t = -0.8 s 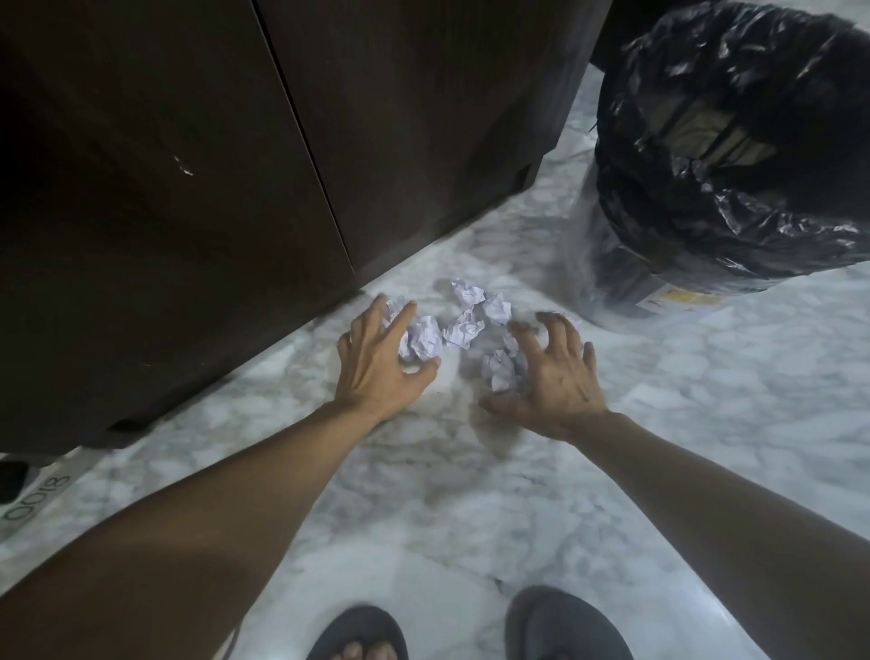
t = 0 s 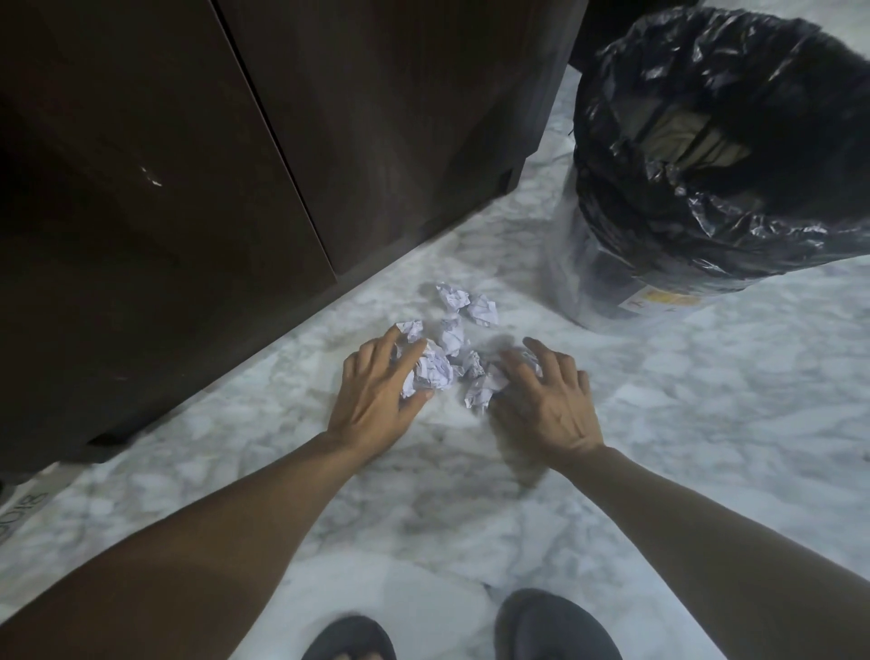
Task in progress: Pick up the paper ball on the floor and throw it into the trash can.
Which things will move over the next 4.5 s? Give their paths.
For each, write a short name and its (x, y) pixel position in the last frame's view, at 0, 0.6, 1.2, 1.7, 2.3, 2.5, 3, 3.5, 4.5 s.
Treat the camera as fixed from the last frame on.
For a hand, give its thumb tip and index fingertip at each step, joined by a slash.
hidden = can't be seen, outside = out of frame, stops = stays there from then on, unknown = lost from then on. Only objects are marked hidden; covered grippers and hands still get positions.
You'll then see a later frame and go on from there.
bunch of crumpled white paper balls: (427, 369) (437, 326) (779, 79) (758, 176) hidden hidden hidden hidden hidden
crumpled white paper ball: (525, 362) (557, 342) outside hidden hidden hidden hidden hidden hidden
bunch of crumpled white paper balls: (466, 305) (466, 305) (466, 305) (466, 305) (466, 305) (466, 305) (453, 302) (428, 354) (693, 135)
bunch of crumpled white paper balls: (480, 381) (480, 381) (480, 381) (480, 381) (480, 381) (480, 381) (480, 337) (510, 342) (766, 174)
left hand: (427, 391)/(422, 349) (436, 340)/(420, 325) (765, 111)/(734, 55) (698, 107)/(677, 60) (451, 339)/(434, 298) (449, 347)/(450, 300) (445, 334)/(464, 281) (432, 363)/(425, 337) (743, 137)/(749, 44)
right hand: (495, 401)/(504, 355) (513, 341)/(529, 302) outside (850, 64)/(833, 50) (498, 388)/(499, 345) (485, 392)/(485, 346) (468, 353)/(490, 289) (489, 358)/(494, 356) (831, 81)/(843, 60)

